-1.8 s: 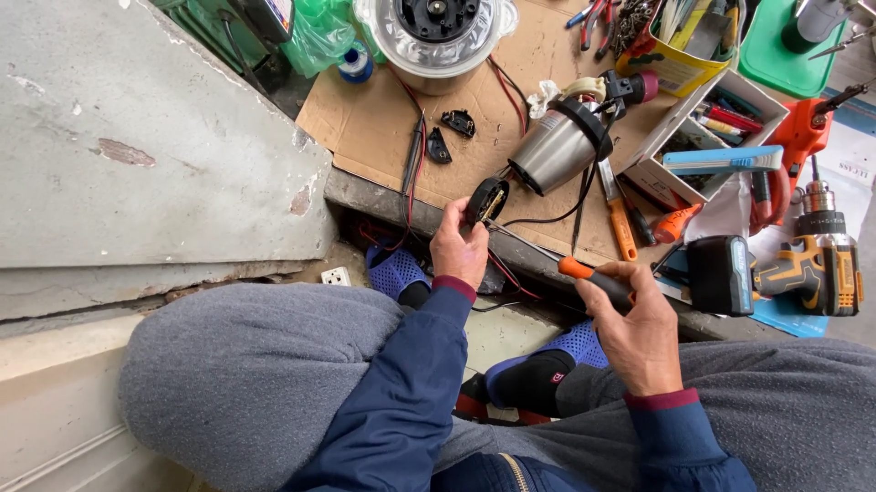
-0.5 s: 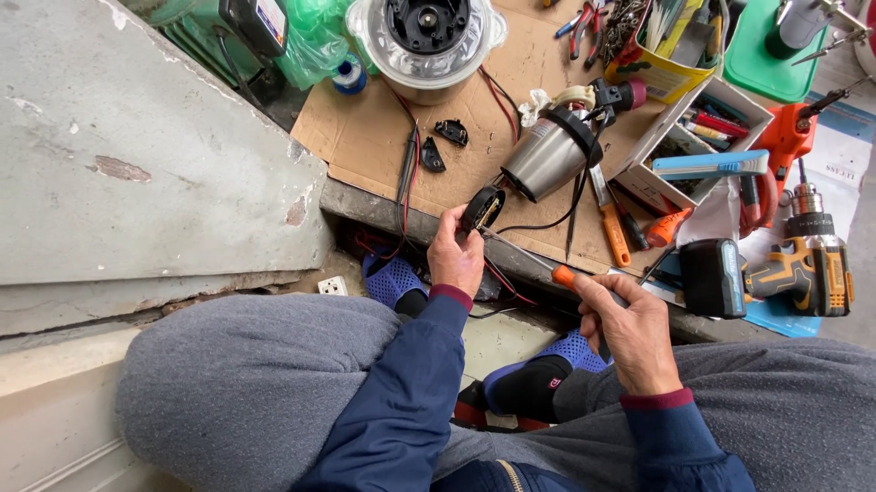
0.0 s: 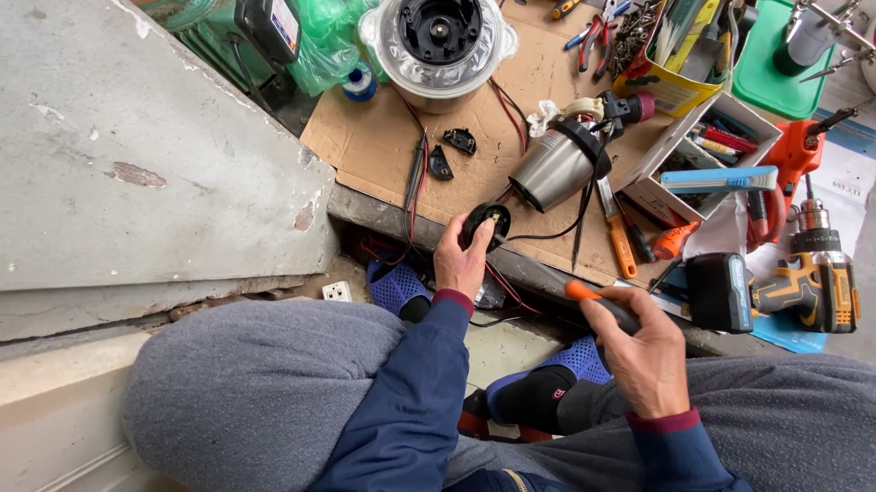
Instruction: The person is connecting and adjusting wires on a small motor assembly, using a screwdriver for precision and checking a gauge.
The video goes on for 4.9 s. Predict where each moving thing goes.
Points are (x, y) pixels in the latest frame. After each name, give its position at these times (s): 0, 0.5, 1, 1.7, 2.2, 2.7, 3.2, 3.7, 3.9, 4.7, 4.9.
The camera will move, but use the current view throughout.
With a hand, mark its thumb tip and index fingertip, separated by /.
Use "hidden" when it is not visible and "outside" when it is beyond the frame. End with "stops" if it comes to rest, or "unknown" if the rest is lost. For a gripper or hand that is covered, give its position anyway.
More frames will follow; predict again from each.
orange and black screwdriver: (575, 290) (579, 279) (579, 279) (581, 277) (595, 267) (580, 272) (564, 286) (562, 285) (559, 285) (559, 280) (556, 276)
left hand: (487, 223)/(479, 216) (494, 226)/(488, 218) (492, 224)/(484, 217) (494, 229)/(492, 204) (500, 228)/(496, 202) (494, 230)/(488, 206) (481, 201)/(492, 203) (488, 197)/(501, 196) (492, 197)/(501, 193) (486, 193)/(490, 184) (488, 191)/(491, 189)
right hand: (586, 304)/(593, 304) (590, 298)/(600, 291) (590, 298)/(600, 293) (591, 302)/(608, 277) (617, 282)/(631, 276) (596, 293)/(607, 283) (573, 316)/(579, 286) (561, 302)/(572, 277) (557, 295)/(567, 278) (552, 293)/(567, 288) (556, 286)/(559, 263)

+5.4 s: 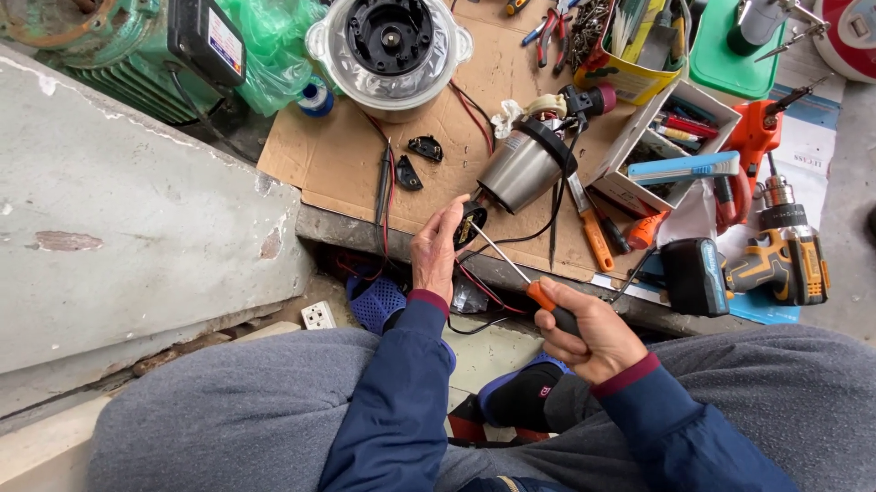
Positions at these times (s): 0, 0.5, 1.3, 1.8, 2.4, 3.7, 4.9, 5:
right hand: (541, 279)/(531, 284) (533, 292)/(540, 273) (529, 288)/(533, 293) (527, 292)/(527, 277) (530, 293)/(537, 275) (526, 287)/(528, 278) (525, 296)/(530, 275) (530, 295)/(532, 279)

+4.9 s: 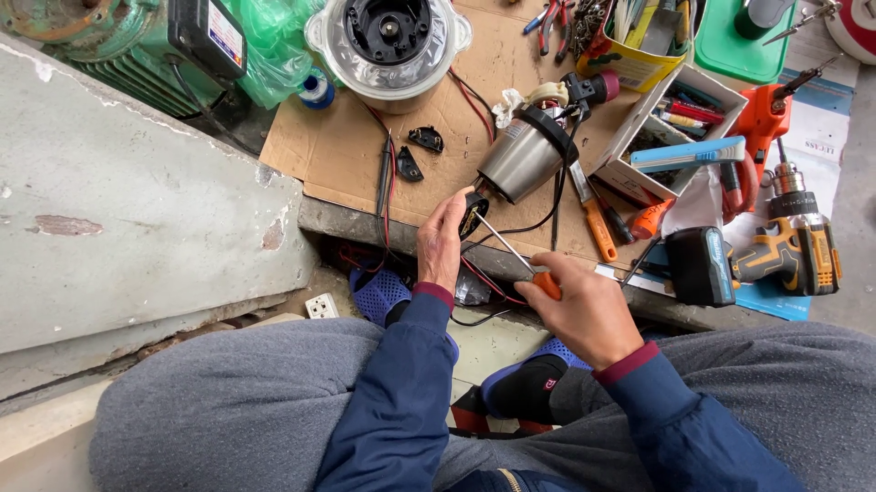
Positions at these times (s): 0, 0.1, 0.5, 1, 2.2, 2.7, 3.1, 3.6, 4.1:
orange and black screwdriver: (538, 276) (533, 265) (538, 272) (529, 264) (532, 260) (531, 259) (591, 244) (809, 237) (747, 225)
left hand: (461, 196)/(469, 186) (462, 196)/(470, 187) (461, 199)/(470, 190) (461, 198)/(472, 189) (470, 195)/(478, 185) (472, 197)/(480, 184) (497, 197)/(484, 185) (471, 196)/(460, 196) (446, 220)/(433, 204)
right hand: (528, 285)/(533, 264) (533, 284)/(535, 267) (528, 279)/(527, 264) (532, 268)/(523, 266) (536, 266)/(527, 256) (536, 265)/(525, 262) (611, 253)/(597, 246) (802, 251)/(794, 244) (824, 252)/(822, 208)

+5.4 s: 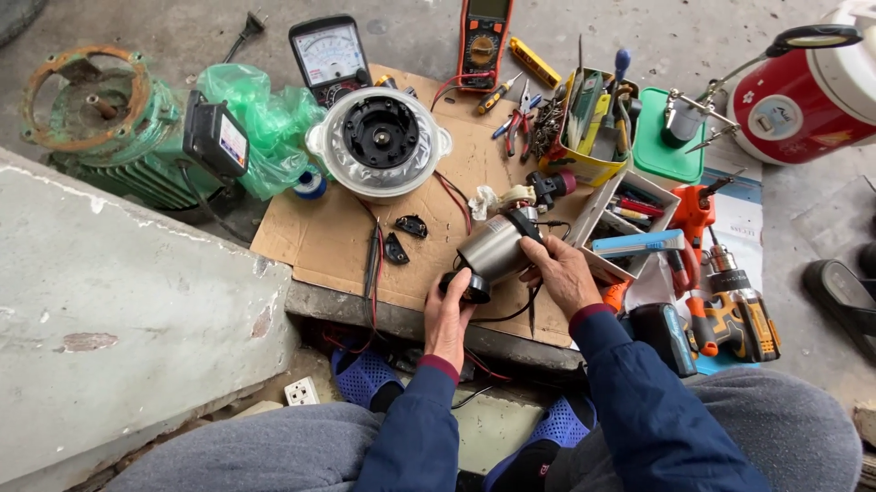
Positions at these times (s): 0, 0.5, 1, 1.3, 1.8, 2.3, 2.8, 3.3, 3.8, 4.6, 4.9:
round black cap with circuit board: (465, 287) (474, 291) (470, 271) (469, 268) (453, 278) (445, 277) stops
left hand: (473, 266)/(446, 267) (483, 267)/(457, 255) (516, 270)/(457, 240) (513, 269)/(458, 242) (439, 249)/(448, 252) (412, 256)/(440, 249) (414, 258)/(441, 250) stops
right hand: (521, 239)/(521, 256) (527, 244)/(525, 260) (540, 231)/(536, 252) stops

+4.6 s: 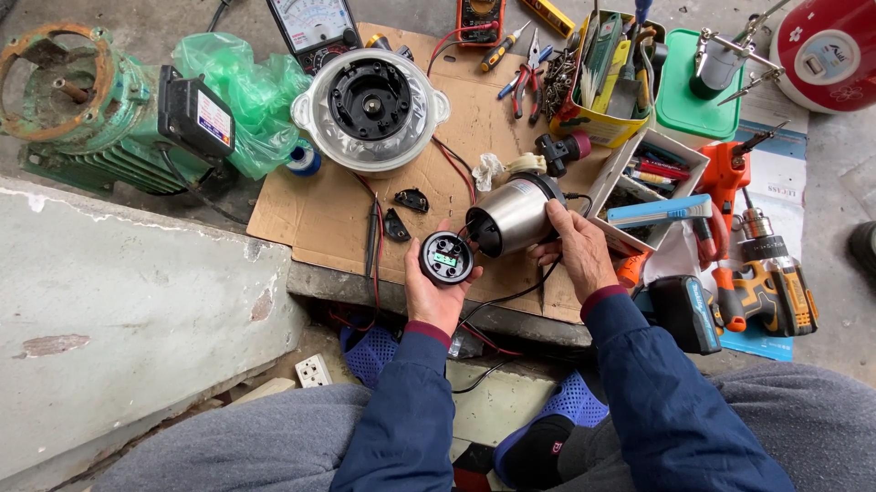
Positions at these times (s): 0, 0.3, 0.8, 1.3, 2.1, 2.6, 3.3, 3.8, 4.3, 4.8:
left hand: (416, 239)/(442, 224) (416, 239)/(442, 225) (416, 239)/(444, 224) (421, 229)/(439, 227) (435, 225)/(441, 232) (418, 233)/(438, 232) (418, 245)/(447, 234) stops

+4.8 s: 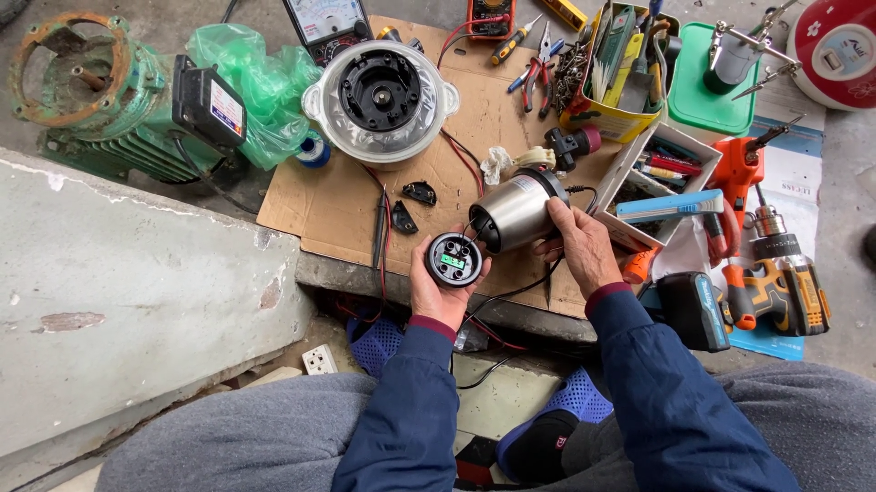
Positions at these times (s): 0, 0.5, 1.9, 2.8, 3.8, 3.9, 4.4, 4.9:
stainless steel motor housing: (517, 210) (516, 211) (517, 211) (504, 224) stops
left hand: (429, 238)/(457, 229) (430, 237)/(458, 229) (427, 236)/(454, 229) (420, 251)/(440, 245) stops
right hand: (548, 201)/(549, 231) (548, 200)/(547, 229) (547, 200)/(546, 228) (556, 249)/(572, 231) (462, 338)/(461, 306) stops

